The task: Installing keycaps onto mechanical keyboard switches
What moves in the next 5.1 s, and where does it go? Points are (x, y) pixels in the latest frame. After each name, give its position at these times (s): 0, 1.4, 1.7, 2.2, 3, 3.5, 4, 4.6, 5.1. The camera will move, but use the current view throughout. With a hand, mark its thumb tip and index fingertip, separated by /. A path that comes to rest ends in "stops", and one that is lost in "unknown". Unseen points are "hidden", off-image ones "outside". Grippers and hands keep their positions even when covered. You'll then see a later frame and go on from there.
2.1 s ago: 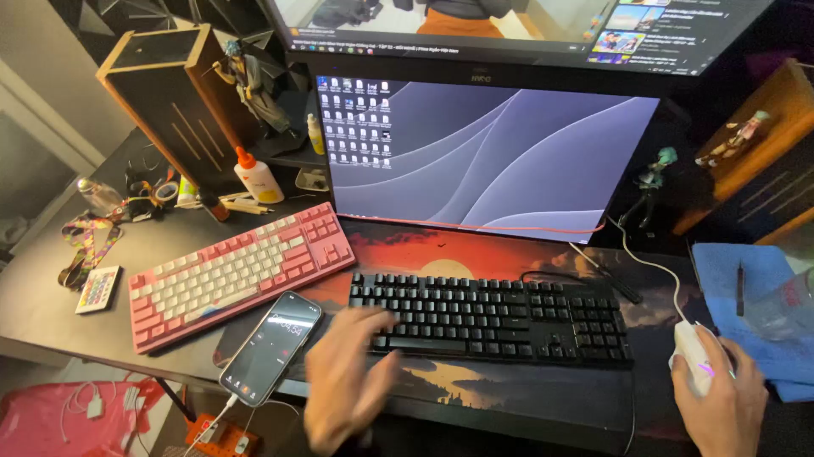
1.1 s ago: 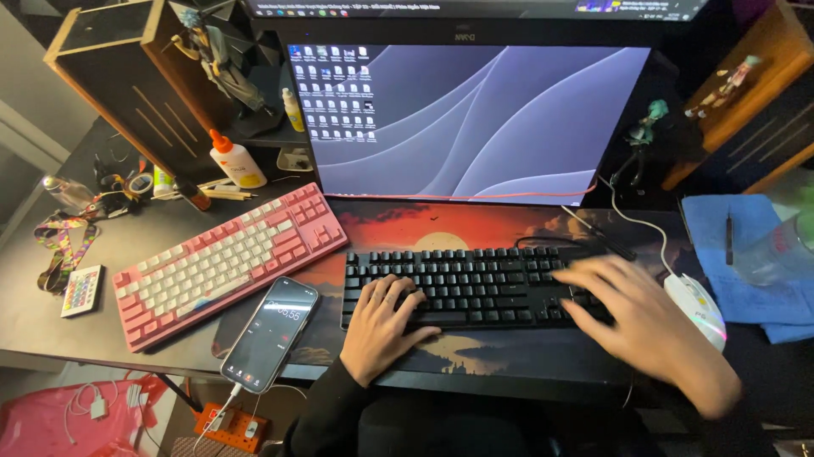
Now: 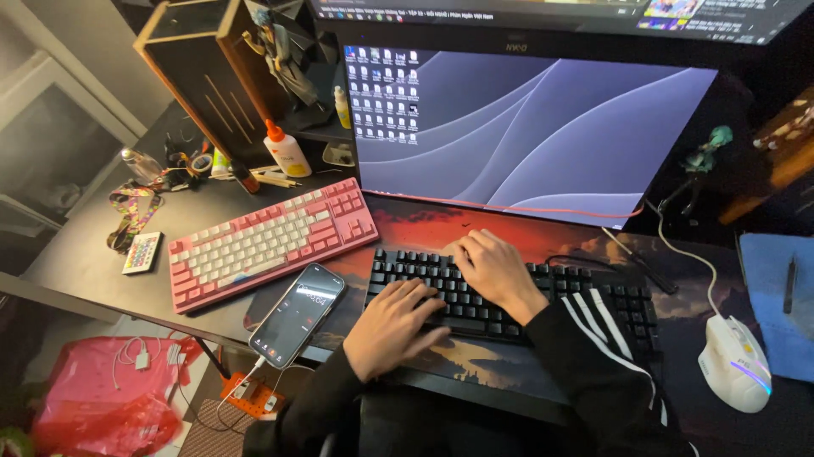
white wired mouse: (736, 363) (736, 363) (736, 363) (736, 363) (736, 363) (736, 363) (736, 363) (736, 363) (727, 344)
left hand: (451, 331)/(443, 303) (438, 306)/(439, 281) (436, 305)/(437, 282) (435, 305)/(435, 284) (434, 305)/(436, 285) (434, 305)/(436, 284) (434, 306)/(436, 285) (433, 307)/(435, 286) (453, 299)/(447, 266)
right hand: (458, 249)/(464, 257) (441, 238)/(452, 254) (436, 234)/(446, 244) (424, 220)/(439, 225) (468, 240)/(484, 255) (472, 241)/(484, 258) (465, 237)/(477, 250) (550, 246)/(530, 227) (714, 340)/(732, 307)

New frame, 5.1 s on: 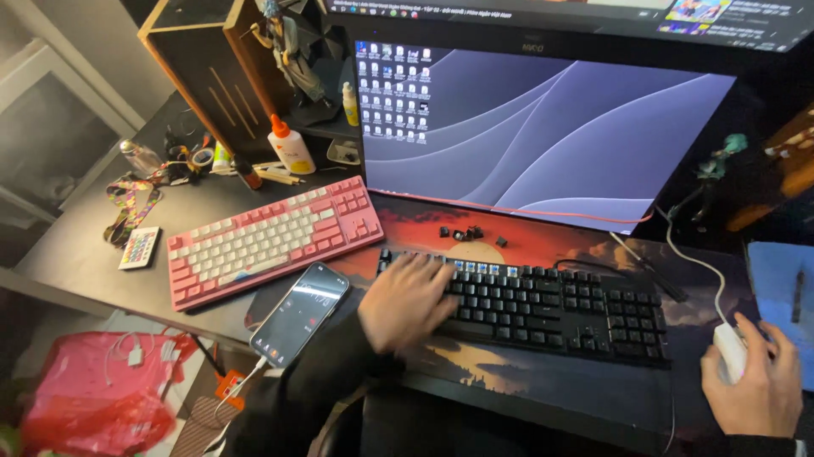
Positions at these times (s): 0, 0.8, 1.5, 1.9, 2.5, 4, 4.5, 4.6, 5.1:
white wired mouse: (735, 354) (726, 368) (732, 368) (756, 367) stops
left hand: (459, 302)/(453, 269) (466, 241)/(441, 254) (464, 239)/(442, 254) (462, 238)/(441, 257) (461, 238)/(442, 253) (458, 239)/(439, 259) (456, 225)/(437, 248) (460, 217)/(437, 240) (476, 229)/(455, 230)
right hand: (720, 349)/(740, 316) (717, 372)/(717, 340) (718, 378)/(728, 338) (735, 370)/(755, 344) (735, 369)/(778, 345) (729, 374)/(768, 352) (728, 374)/(765, 350) (726, 373)/(762, 351) (725, 366)/(744, 342)

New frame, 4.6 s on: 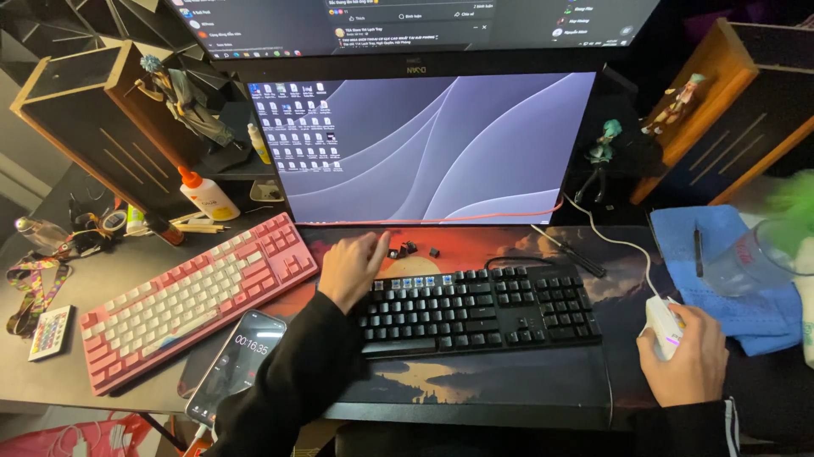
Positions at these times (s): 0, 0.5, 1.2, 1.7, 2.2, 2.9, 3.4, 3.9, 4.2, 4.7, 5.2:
left hand: (388, 236)/(370, 262) (409, 243)/(390, 248) (411, 265)/(393, 270) (420, 266)/(400, 274) (427, 267)/(412, 271) (430, 273)/(411, 283) (441, 281)/(412, 278) (438, 277)/(420, 282) (431, 272)/(413, 278) stops
right hand: (652, 335)/(675, 308) (650, 328)/(660, 303) stops

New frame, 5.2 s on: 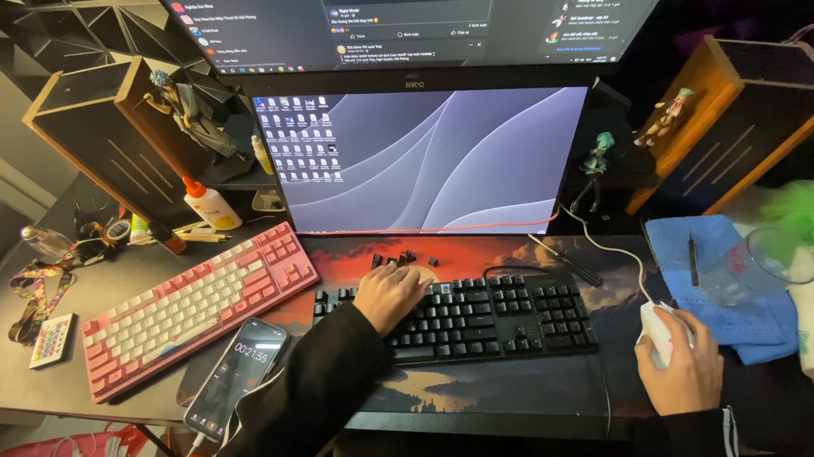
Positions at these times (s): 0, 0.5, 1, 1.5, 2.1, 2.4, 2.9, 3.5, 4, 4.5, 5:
white wired mouse: (661, 334) (663, 337) (664, 337) (659, 334) (644, 335) (643, 334) (645, 336) (648, 337) (650, 338) stops
left hand: (430, 278)/(408, 287) (407, 255)/(393, 250) (442, 287)/(425, 282) (438, 296)/(424, 285) (450, 284)/(428, 285) (450, 280)/(430, 289) (450, 281)/(423, 287) (435, 265)/(416, 271) (430, 253)/(414, 241) (471, 265)/(451, 271) (490, 262)/(467, 275)
right hand: (649, 343)/(655, 313) (651, 344)/(658, 315) (654, 345)/(659, 314) (644, 344)/(675, 320) (636, 341)/(638, 309) (637, 339)/(635, 312) (637, 345)/(638, 308) (642, 343)/(645, 310) (643, 346)/(646, 312) (643, 353)/(636, 319) (642, 353)/(635, 318)

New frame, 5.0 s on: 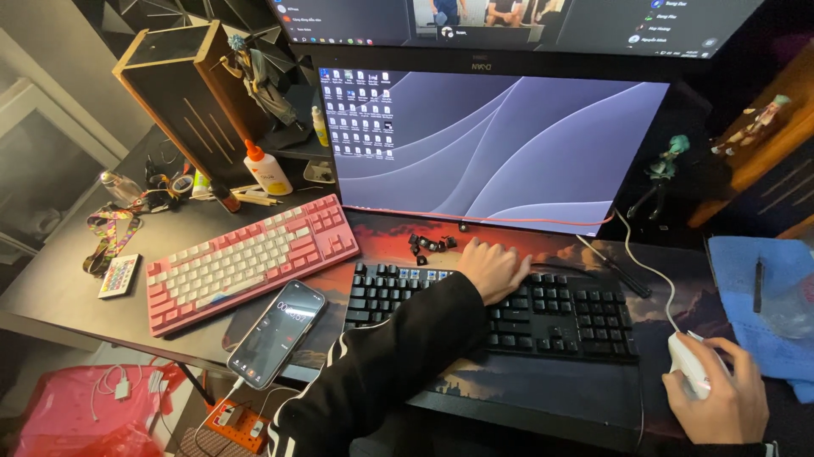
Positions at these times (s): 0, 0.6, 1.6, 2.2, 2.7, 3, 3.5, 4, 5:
left hand: (531, 259)/(505, 268) (530, 257)/(504, 276) (524, 250)/(505, 267) (465, 235)/(455, 244) (489, 245)/(455, 233) (490, 238)/(446, 240) (472, 285)/(456, 282) (443, 355)/(442, 324) (430, 350)/(441, 322)
right hand: (683, 375)/(680, 337) (685, 375)/(684, 337) (688, 362)/(692, 330) (691, 356)/(700, 330) (684, 357)/(691, 330) (685, 352)/(705, 327) (548, 314)/(543, 308) (500, 257)/(520, 268) (506, 257)/(521, 269)

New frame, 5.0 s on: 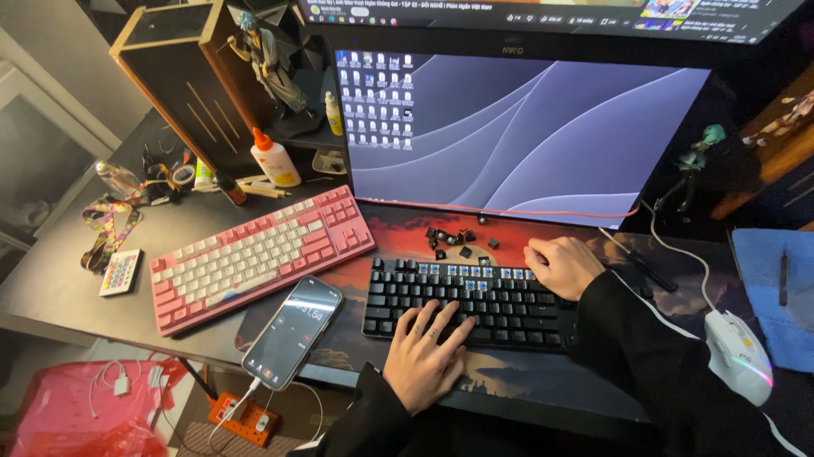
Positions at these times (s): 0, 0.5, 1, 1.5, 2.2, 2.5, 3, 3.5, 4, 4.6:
white wired mouse: (739, 358) (739, 358) (739, 358) (732, 346) (720, 358) (718, 362) (717, 359) (719, 360) (728, 355) (726, 354)
left hand: (462, 349)/(472, 320) (458, 350)/(472, 321) (454, 354)/(471, 322) (425, 341)/(432, 308) (433, 334)/(449, 313) (434, 337)/(449, 312) (441, 342)/(453, 314) (438, 341)/(453, 315) (448, 335)/(458, 309) (460, 341)/(469, 313)
right hand: (531, 251)/(548, 263) (522, 218)/(534, 231) (488, 224)/(504, 227) (712, 346)/(739, 316) (715, 362)/(717, 329) (714, 367)/(712, 333) (711, 370)/(709, 335) (709, 370)/(711, 335) (713, 362)/(737, 335) (716, 363)/(730, 330)

